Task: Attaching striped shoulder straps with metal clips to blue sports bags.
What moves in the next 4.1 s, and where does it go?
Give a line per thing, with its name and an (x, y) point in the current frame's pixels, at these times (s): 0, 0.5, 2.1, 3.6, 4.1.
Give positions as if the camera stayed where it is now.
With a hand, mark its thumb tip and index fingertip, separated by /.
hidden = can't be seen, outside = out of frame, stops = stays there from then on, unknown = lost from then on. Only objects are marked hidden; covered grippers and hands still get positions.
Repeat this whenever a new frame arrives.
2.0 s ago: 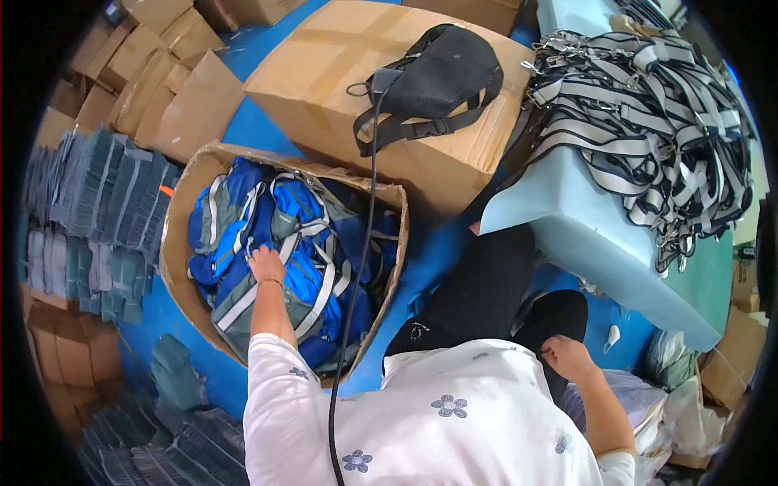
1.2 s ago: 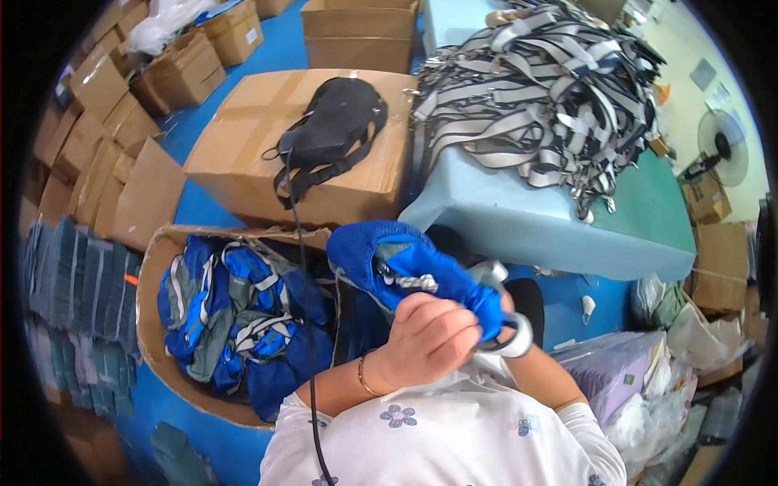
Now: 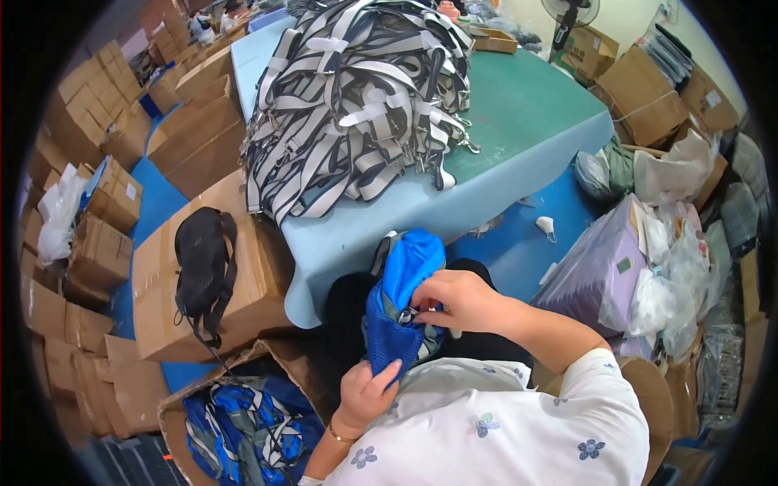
blue and grey sports bag: (401, 298) (380, 303) (376, 312) (369, 316) (355, 304)
striped shoulder strap with metal clips: hidden hidden (336, 60) outside hidden
left hand: (392, 377)/(397, 362) (326, 370)/(317, 354) (408, 378)/(404, 370) (412, 372)/(405, 367) (389, 339)/(377, 335)
right hand: (425, 323)/(421, 306) (441, 330)/(435, 325) (355, 47)/(329, 41) unknown

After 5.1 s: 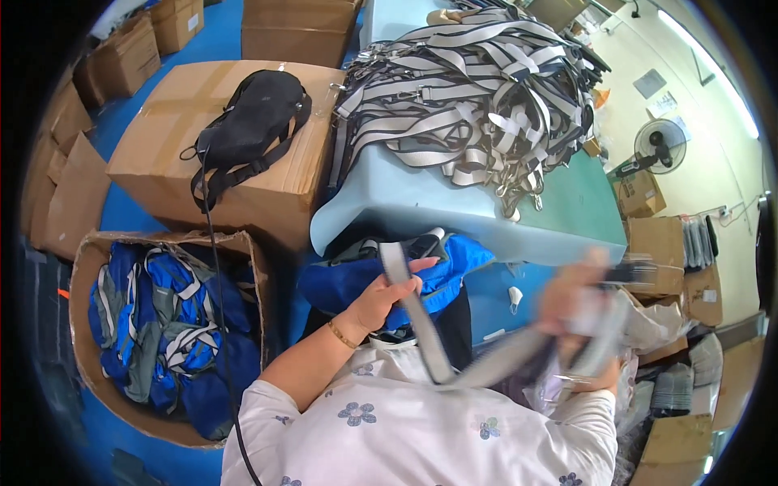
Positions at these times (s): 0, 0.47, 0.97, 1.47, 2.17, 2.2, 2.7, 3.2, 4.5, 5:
striped shoulder strap with metal clips: (498, 362) (393, 367) (379, 331) (374, 331) (413, 334) (412, 335) (419, 329) (413, 318) (395, 343) (402, 338)
left hand: (415, 277)/(431, 259) (427, 375)/(461, 377) (391, 332)/(384, 319) (398, 355)/(403, 347) (351, 324)/(361, 308) (352, 323)/(363, 305) (351, 323)/(358, 302) (358, 315)/(356, 306) (368, 348)/(372, 336) (367, 346)/(358, 328)
right hand: (606, 298)/(582, 271) (413, 312)/(404, 300) (425, 283)/(428, 265) (384, 340)/(386, 323) (402, 345)/(399, 328) (399, 349)/(397, 332) (408, 325)/(401, 311) (395, 324)/(391, 317) (380, 357)/(383, 346) (381, 348)/(381, 346)

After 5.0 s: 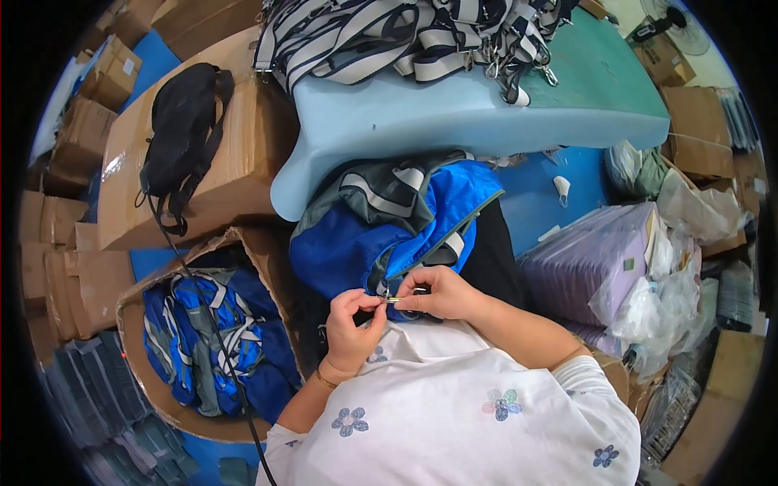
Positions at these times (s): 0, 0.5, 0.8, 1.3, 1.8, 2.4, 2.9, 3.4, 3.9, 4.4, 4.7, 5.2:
blue and grey sports bag: (391, 228) (394, 223) (383, 225) (396, 221) (417, 225) (422, 245) (399, 240) (392, 240) (411, 233) (425, 228) (423, 228) (512, 269)
striped shoulder strap with metal clips: (407, 298) (373, 258) (348, 258) (380, 263) (380, 263) (380, 263) (380, 263) (380, 263) (380, 263) hidden hidden hidden
left hand: (383, 306)/(363, 292) (301, 289)/(299, 276) (276, 295)/(277, 276) (405, 296)/(405, 267) (476, 297)/(475, 247) (368, 271)/(356, 280) (479, 288)/(468, 281) (469, 287)/(473, 267) (429, 292)/(419, 292) (323, 273)/(317, 253) (318, 281)/(321, 282) (315, 259)/(328, 240)
right hand: (397, 305)/(399, 302) (475, 211)/(479, 206) (461, 205)/(464, 186) (485, 209)/(491, 209) (475, 294)/(495, 290) (522, 256)/(525, 246) (489, 270)/(487, 260) (484, 268)/(485, 257) (507, 269)/(504, 258) (545, 220)/(541, 207) (525, 222)/(515, 196) (575, 293)/(593, 276)

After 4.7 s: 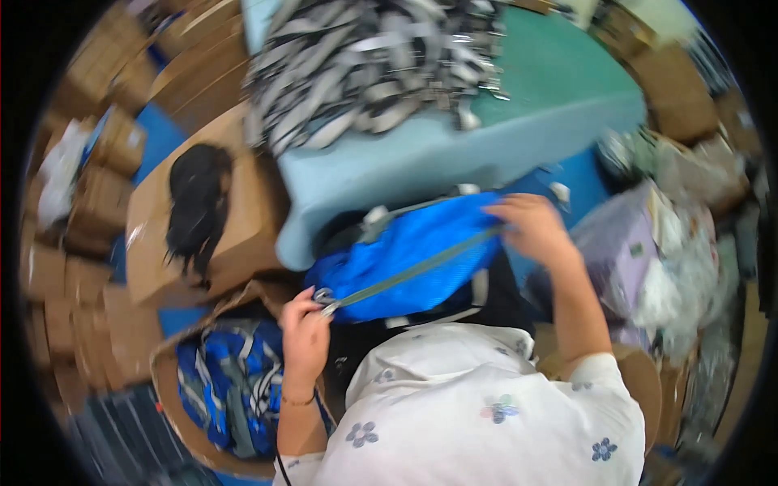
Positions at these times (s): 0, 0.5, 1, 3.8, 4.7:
blue and grey sports bag: (411, 258) (462, 268) (574, 398) stops
blue and grey sports bag: hidden hidden hidden (212, 385) (303, 315)
striped shoulder strap with metal clips: hidden hidden hidden (594, 135) (438, 342)
left hand: (323, 317)/(326, 317) (312, 295)/(321, 278) (352, 295)/(352, 290) (226, 385)/(220, 385) (403, 366)/(390, 345)
right hand: (505, 231)/(488, 209) (559, 285)/(573, 263) (665, 385)/(697, 340) (654, 142)/(639, 103) (355, 294)/(355, 275)

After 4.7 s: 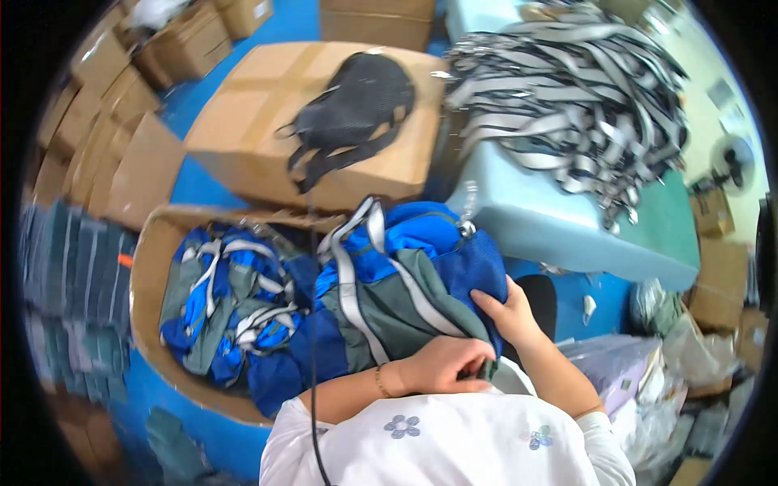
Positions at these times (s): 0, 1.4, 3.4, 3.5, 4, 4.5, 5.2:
blue and grey sports bag: (407, 286) (603, 313) (530, 325) (529, 342) (532, 327) (522, 297) (484, 308)
striped shoulder strap with metal clips: (513, 374) (590, 372) (590, 338) (581, 358) (674, 339) (605, 380) (512, 334)
left hand: (483, 380)/(486, 358) (547, 325)/(584, 308) (509, 340)/(503, 340) (503, 300)/(495, 308) (500, 342)/(513, 338) (515, 335)/(519, 265) (543, 386)/(567, 384)
right hand: (470, 298)/(473, 281) (568, 375)/(588, 355) (567, 356)/(565, 354) (584, 342)/(577, 342) (675, 357)/(686, 322) (621, 427)/(620, 433) (505, 359)/(493, 333)

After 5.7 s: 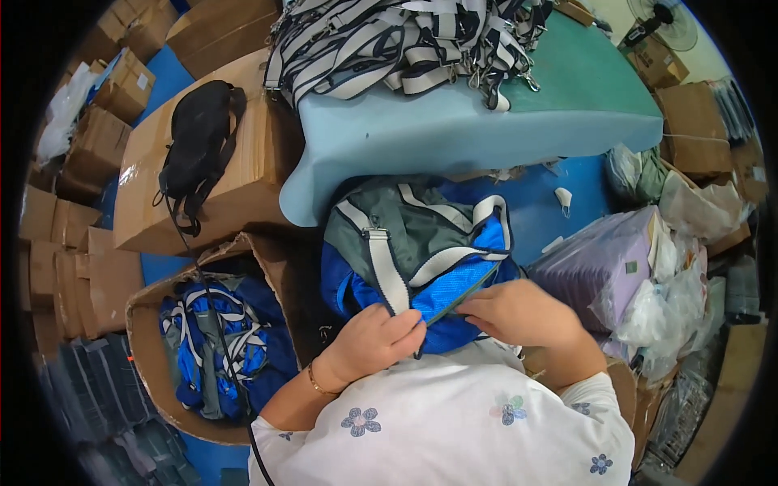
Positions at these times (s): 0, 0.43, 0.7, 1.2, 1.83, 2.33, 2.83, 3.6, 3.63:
striped shoulder strap with metal clips: (391, 279) (420, 287) (449, 276) (451, 235) (440, 300) (435, 300) (423, 319) (402, 331) (402, 331)
left hand: (407, 336)/(420, 327) (443, 342)/(447, 336) (373, 322)/(370, 293) (376, 274)/(372, 267) (367, 331)/(373, 322) (372, 313)/(380, 304) (381, 306)/(382, 292) (384, 313)/(381, 310) (384, 314)/(381, 311)
right hand: (469, 312)/(460, 300) (385, 255)/(389, 232) (414, 226)/(399, 212) (503, 179)/(504, 153) (432, 309)/(428, 296) (430, 312)/(429, 298) (421, 335)/(414, 318) (401, 341)/(406, 329) (400, 340)/(405, 329)

